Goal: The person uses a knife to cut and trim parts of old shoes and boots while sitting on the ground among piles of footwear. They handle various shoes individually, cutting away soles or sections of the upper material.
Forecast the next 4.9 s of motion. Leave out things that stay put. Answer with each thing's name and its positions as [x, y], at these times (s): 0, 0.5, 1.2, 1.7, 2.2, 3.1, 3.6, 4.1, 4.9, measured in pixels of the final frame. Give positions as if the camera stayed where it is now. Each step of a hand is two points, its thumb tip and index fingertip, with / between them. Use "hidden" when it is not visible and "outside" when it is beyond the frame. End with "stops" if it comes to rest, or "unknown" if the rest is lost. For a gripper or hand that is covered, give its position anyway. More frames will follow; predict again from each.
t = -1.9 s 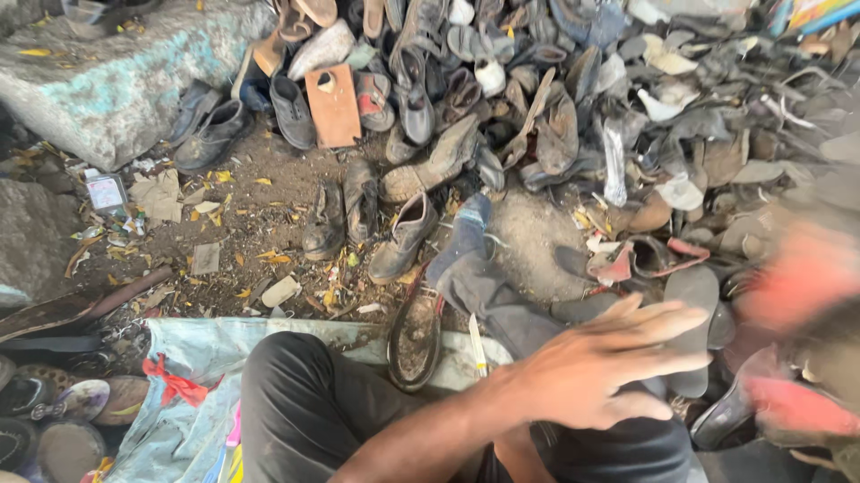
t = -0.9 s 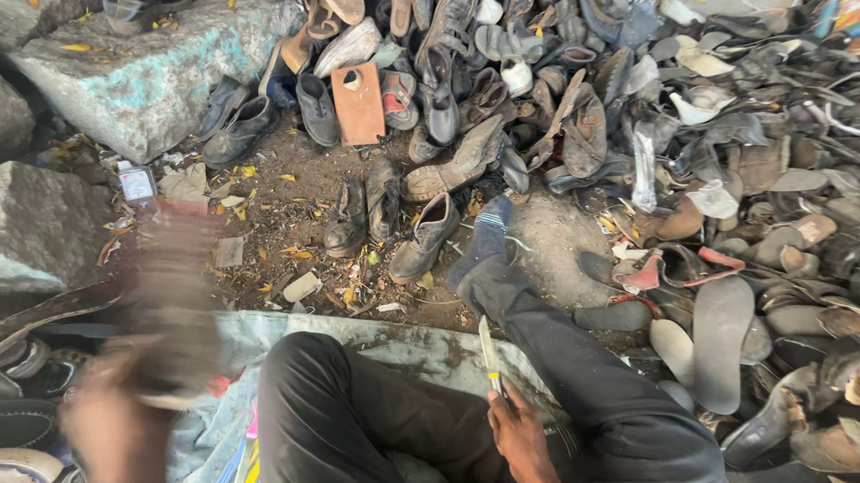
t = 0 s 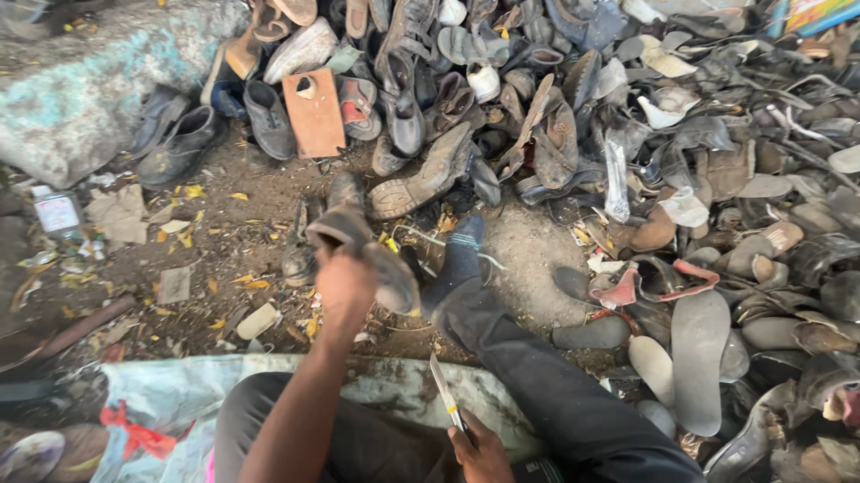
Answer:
knife with yellow and white handle: [447, 397] [452, 404] [446, 411] [440, 397] [431, 393] [413, 386] [414, 392] [405, 371] [393, 411]
grey-brown shoe with pinkish lining: [365, 258] [333, 338] [388, 336] [398, 329] [393, 328] [389, 337] [390, 338] [389, 339] [388, 351]
left hand: [366, 244]/[353, 257] [319, 341]/[310, 316] [409, 342]/[406, 332] [396, 361]/[398, 358] [399, 370]/[396, 365] [391, 361]/[387, 358] [390, 362]/[386, 361] [390, 365]/[384, 361] [401, 371]/[398, 370]
right hand: [451, 429]/[453, 412] [455, 439]/[455, 412] [449, 459]/[456, 428] [453, 438]/[460, 407] [421, 386]/[426, 386] [428, 424]/[428, 396] [428, 426]/[431, 395] [412, 387]/[405, 388] [390, 420]/[382, 433]

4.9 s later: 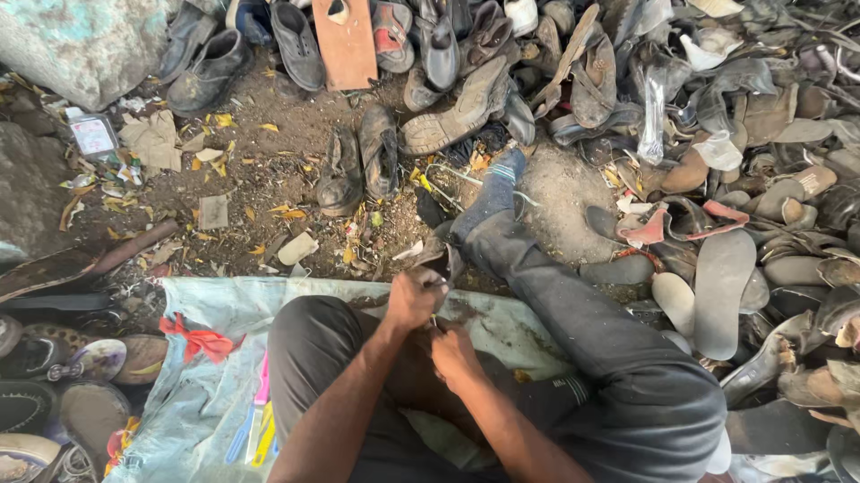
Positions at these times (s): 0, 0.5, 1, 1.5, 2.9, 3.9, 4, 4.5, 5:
knife with yellow and white handle: [434, 323] [465, 337] [459, 358] [458, 342] [469, 305] [452, 348] [455, 345] [475, 313] [462, 332]
grey-brown shoe with pinkish lining: [433, 268] [460, 281] [465, 287] [473, 287] [463, 266] [445, 253] [455, 259] [464, 257] [462, 259]
left hand: [442, 288]/[439, 288] [475, 291]/[476, 293] [472, 287]/[470, 287] [473, 311]/[486, 302] [469, 276]/[464, 276] [452, 249]/[450, 259] [466, 269]/[461, 261] stops
right hand: [432, 331]/[424, 342] [459, 351]/[460, 347] [452, 357]/[450, 349] [450, 342]/[446, 350] [465, 314]/[466, 311] [452, 360]/[454, 343] [452, 360]/[452, 343] [474, 320]/[474, 304] [463, 349]/[459, 350]

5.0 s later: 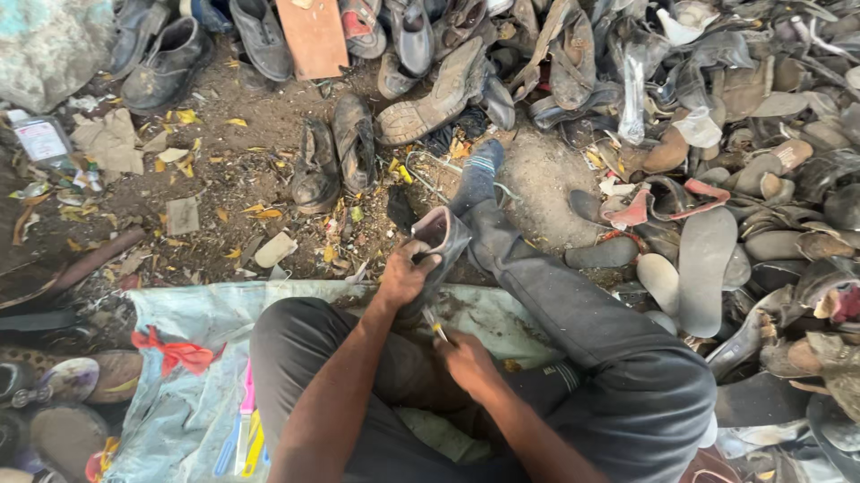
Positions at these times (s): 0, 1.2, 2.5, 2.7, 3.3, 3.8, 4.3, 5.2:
knife with yellow and white handle: [435, 325] [447, 357] [455, 295] [443, 281] [444, 298] [444, 313] [433, 312] [460, 352]
grey-brown shoe with pinkish lining: [433, 252] [437, 268] [399, 260] [396, 264] [388, 272] [393, 301] [385, 315] [368, 362]
left hand: [438, 260]/[430, 252] [424, 249]/[427, 254] [408, 275]/[387, 265] [409, 276]/[387, 268] [402, 283]/[378, 276] [411, 315]/[383, 306] [399, 321]/[373, 316] [379, 369]/[345, 352]
right hand: [437, 342]/[434, 343] [437, 383]/[457, 357] [457, 310]/[457, 290] [450, 299]/[451, 281] [445, 306]/[445, 305] [464, 333]/[466, 328] [451, 322]/[449, 319] [492, 369]/[480, 353]

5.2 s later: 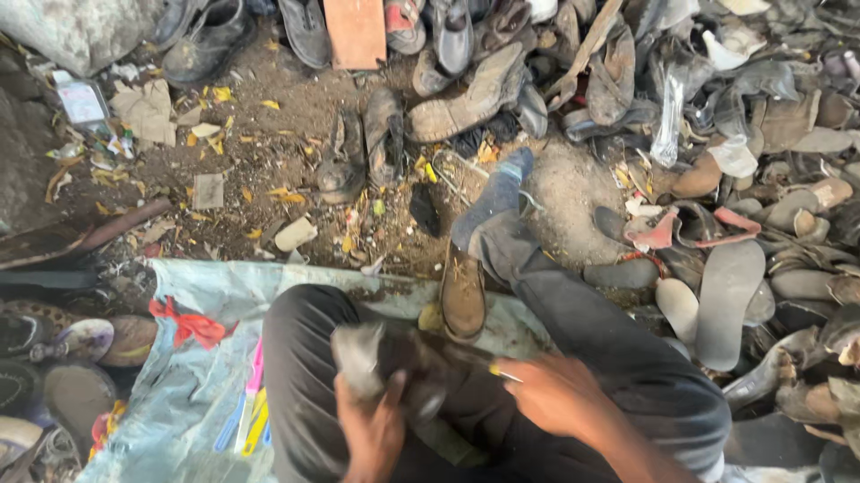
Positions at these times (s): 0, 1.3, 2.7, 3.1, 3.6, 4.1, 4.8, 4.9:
knife with yellow and white handle: [481, 364] [474, 308] [461, 301] [465, 304] [487, 294] [471, 300] [440, 263] [435, 260]
grey-brown shoe with pinkish lining: [390, 365] outside hidden hidden hidden hidden hidden hidden
dusty black lace-up shoe: [384, 137] [384, 137] [392, 122] [393, 144] [417, 225] [428, 224] [422, 222] [420, 227]
left hand: [400, 372]/[367, 352] [666, 364]/[667, 269] [416, 174]/[402, 159] [379, 173]/[373, 173] [380, 260]/[384, 250] [407, 254]/[407, 242] [410, 257]/[410, 249] [413, 260]/[412, 250]
right hand: [513, 384]/[502, 367] [492, 339]/[493, 318] [469, 331]/[474, 315] [471, 327]/[472, 312] [488, 323]/[494, 301] [480, 334]/[484, 312] [453, 296]/[456, 271] [444, 287]/[448, 263]

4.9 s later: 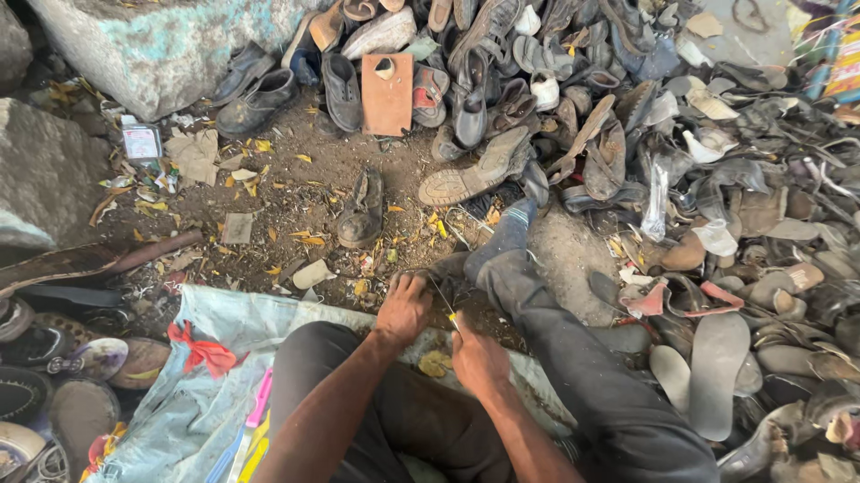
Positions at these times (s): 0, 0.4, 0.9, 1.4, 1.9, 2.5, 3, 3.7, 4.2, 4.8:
knife with yellow and white handle: [447, 307] [451, 314] [447, 313] [449, 322] [435, 337] [439, 340] [452, 362] [462, 368] [463, 381] [462, 378]
dusty black lace-up shoe: [437, 275] [443, 269] [441, 269] [441, 275] [442, 278] [450, 286] [459, 295] [474, 304] [477, 305] [483, 305]
left hand: [426, 305]/[426, 296] [428, 310]/[431, 302] [425, 307]/[424, 302] [422, 296]/[416, 291] [423, 301]/[418, 294] [438, 318]/[438, 316] [448, 329]/[448, 321] [443, 331]/[453, 330] [461, 352]/[455, 347] [487, 347]/[471, 341]
right hand: [454, 333]/[459, 311] [456, 357]/[464, 330] [452, 365]/[458, 332] [459, 360]/[464, 338] [437, 356]/[433, 346] [433, 370]/[430, 373] [440, 390]/[448, 372] [450, 391]/[460, 379] [457, 399]/[453, 388] [449, 385]/[447, 393]

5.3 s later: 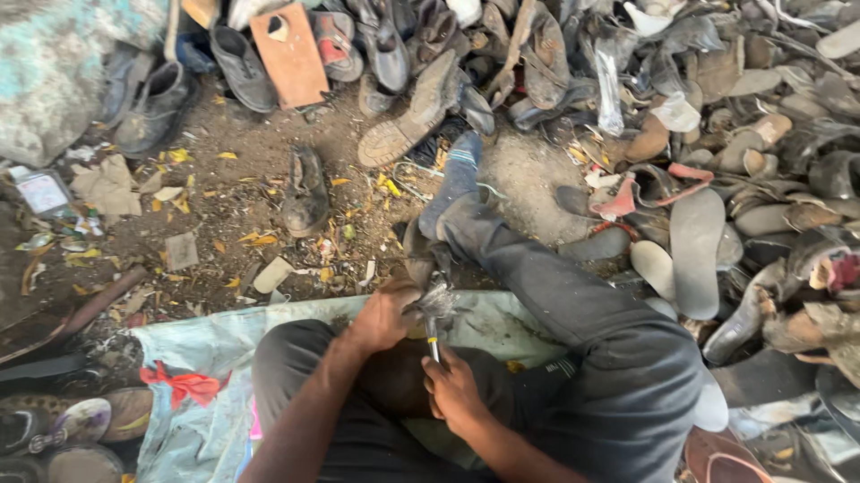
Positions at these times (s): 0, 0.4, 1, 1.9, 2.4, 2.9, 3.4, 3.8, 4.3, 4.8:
knife with yellow and white handle: [433, 338] [463, 343] [468, 303] [432, 330] [434, 304] [427, 315] [448, 309] [466, 316] [456, 300] [456, 290]
dusty black lace-up shoe: [426, 266] [444, 258] [395, 247] [392, 246] [386, 243] [382, 245] [392, 248] [421, 295] [412, 295] [409, 292]
left hand: [424, 311]/[417, 303] [453, 314]/[455, 310] [457, 279]/[453, 273] [432, 258]/[428, 256] [423, 254]/[418, 248] [409, 244]/[406, 243] [415, 267]/[433, 258] [441, 266]/[441, 249] [427, 263]/[426, 254] [430, 265]/[425, 262]
right hand: [424, 358]/[421, 349] [459, 360]/[455, 354] [466, 315]/[468, 306] [431, 348]/[434, 335] [435, 324]/[428, 314] [424, 337]/[421, 333] [451, 337]/[451, 327] [463, 332]/[463, 322] [462, 320]/[466, 305] [459, 303]/[464, 287]

